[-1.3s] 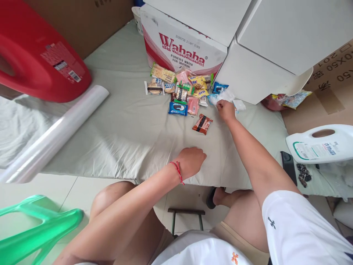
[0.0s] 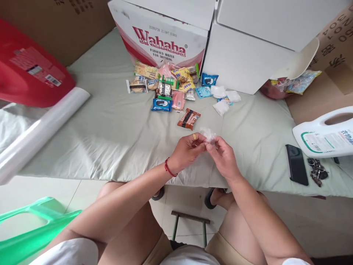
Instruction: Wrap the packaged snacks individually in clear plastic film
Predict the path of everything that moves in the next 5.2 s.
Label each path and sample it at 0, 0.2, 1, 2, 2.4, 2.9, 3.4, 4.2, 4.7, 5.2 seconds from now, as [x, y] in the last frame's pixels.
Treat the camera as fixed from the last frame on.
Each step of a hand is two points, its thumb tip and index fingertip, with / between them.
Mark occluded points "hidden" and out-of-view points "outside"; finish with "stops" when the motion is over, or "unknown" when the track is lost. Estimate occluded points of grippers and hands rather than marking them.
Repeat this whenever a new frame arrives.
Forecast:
clear plastic film sheet: [208, 135] [203, 130] [195, 121] [203, 115] [197, 115] [200, 121] [199, 128] [209, 127] [200, 124] [185, 136]
left hand: [211, 143]/[206, 143] [202, 137]/[197, 137] [187, 116]/[186, 122] [191, 122]/[188, 125] [182, 122]/[170, 111] [192, 137]/[199, 125] [195, 131]/[191, 131] [210, 149]/[208, 143] [182, 118]/[165, 111] [159, 104]/[159, 107]
right hand: [209, 144]/[207, 141] [212, 132]/[211, 133] [216, 131]/[218, 124] [215, 128]/[216, 129] [213, 128]/[214, 129] [212, 130]/[213, 131] [210, 131]/[211, 132] [215, 130]/[212, 131] [209, 138]/[205, 138] [193, 169]/[187, 167]

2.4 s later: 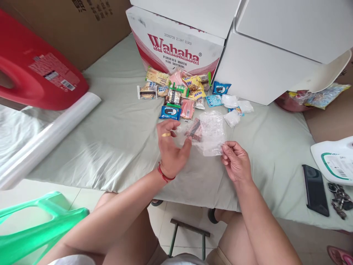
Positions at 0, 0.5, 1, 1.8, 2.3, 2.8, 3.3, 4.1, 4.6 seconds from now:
clear plastic film sheet: [208, 133] [211, 139] [209, 145] [221, 146] [210, 141] [194, 155] [205, 148] [199, 179] [206, 184]
left hand: [191, 137]/[180, 125] [200, 153]/[209, 141] [203, 147]/[200, 146] [218, 169]/[217, 161] [190, 131]/[174, 121] [168, 116]/[168, 119] [188, 127]/[193, 129] [188, 134]/[189, 124] [209, 142]/[205, 148]
right hand: [223, 145]/[224, 145] [222, 147]/[223, 147] [220, 148]/[220, 148] [225, 147]/[221, 147] [219, 158]/[214, 157] [200, 191]/[192, 188] [250, 137]/[237, 140] [210, 153]/[210, 150] [213, 155]/[207, 144]

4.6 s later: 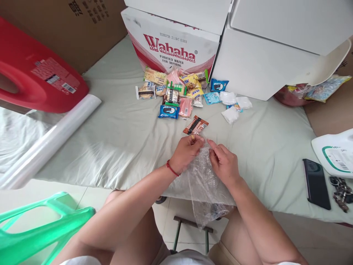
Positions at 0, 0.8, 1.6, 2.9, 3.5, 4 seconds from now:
clear plastic film sheet: [205, 180] [206, 181] [209, 175] [216, 139] [211, 146] [209, 147]
left hand: [207, 138]/[203, 144] [209, 140]/[205, 143] [206, 142]/[201, 142] [193, 135]/[203, 121] [200, 143]/[211, 139] [179, 156]/[180, 164]
right hand: [212, 152]/[205, 141] [209, 151]/[207, 144] [227, 139]/[227, 141] [233, 135]/[236, 129] [217, 151]/[224, 124] [239, 149]/[239, 151]

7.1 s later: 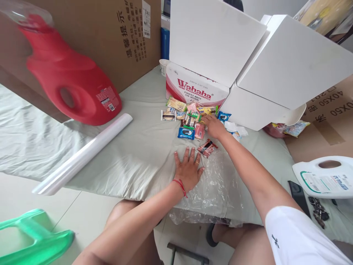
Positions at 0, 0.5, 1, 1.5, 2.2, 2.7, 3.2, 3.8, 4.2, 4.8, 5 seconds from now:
clear plastic film sheet: [211, 188] [209, 190] [208, 189] [207, 188] [202, 191] [203, 191] [201, 187] [206, 184] [206, 189] [208, 192] [208, 194]
yellow snack packet with black stripe: [206, 113] [216, 121] [206, 120] [226, 150] [203, 170] [204, 172] stops
left hand: [203, 167]/[200, 155] [203, 168]/[200, 156] [203, 167]/[201, 155] [201, 164]/[200, 153] [193, 160]/[198, 151] [188, 156]/[193, 148] [189, 152]/[188, 138] [189, 153]/[190, 144] [185, 159]/[188, 163] [190, 171]/[194, 163] [201, 171]/[207, 158]
right hand: [208, 127]/[201, 119] [223, 120]/[218, 118] [203, 128]/[205, 116] [225, 156]/[224, 150] [204, 177]/[203, 160] [211, 163]/[212, 151] [220, 155]/[220, 156] [220, 158]/[221, 158] [230, 169]/[228, 172] [228, 180]/[223, 187] [228, 180]/[222, 184]

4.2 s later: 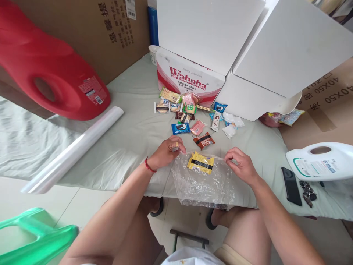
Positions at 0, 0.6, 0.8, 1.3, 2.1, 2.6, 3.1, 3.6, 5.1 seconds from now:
clear plastic film sheet: [203, 179] [205, 182] [205, 183] [204, 184] [204, 181] [207, 183] [209, 172] [209, 164] [204, 163]
yellow snack packet with black stripe: [201, 163] [201, 163] [203, 163] [202, 166] [207, 163] [208, 163] [208, 163] [203, 161] [198, 160]
left hand: [181, 151]/[185, 155] [187, 163]/[191, 154] [198, 162]/[203, 150] [191, 170]/[190, 168] [200, 168]/[206, 161] [206, 165]/[206, 169] [206, 163]/[211, 162] [205, 185]/[213, 167] [189, 150]/[186, 159]
right hand: [227, 159]/[224, 162] [224, 170]/[220, 176] [224, 169]/[219, 173] [223, 171]/[215, 172] [213, 201]/[206, 196] [217, 203]/[209, 200] [222, 170]/[217, 170] [210, 153]/[212, 157] [204, 169]/[199, 157]

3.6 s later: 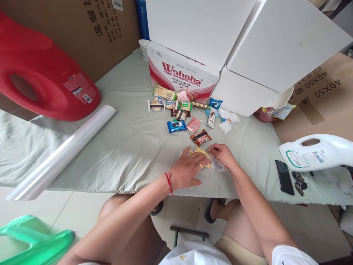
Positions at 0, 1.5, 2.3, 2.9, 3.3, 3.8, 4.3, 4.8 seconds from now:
clear plastic film sheet: [206, 160] [202, 159] [197, 159] stops
yellow snack packet with black stripe: [201, 158] [195, 157] [194, 159] stops
left hand: [203, 181]/[210, 163] [185, 147]/[183, 156] [182, 160]/[180, 160] [181, 165]/[179, 159] [180, 158]/[174, 158] [186, 167]/[184, 159] [174, 153]/[173, 156] [175, 162]/[183, 166]
right hand: [207, 149]/[209, 153] [202, 165]/[196, 153] [207, 163]/[195, 153] [205, 162]/[196, 153] [204, 162]/[197, 153] [204, 162]/[195, 153] stops

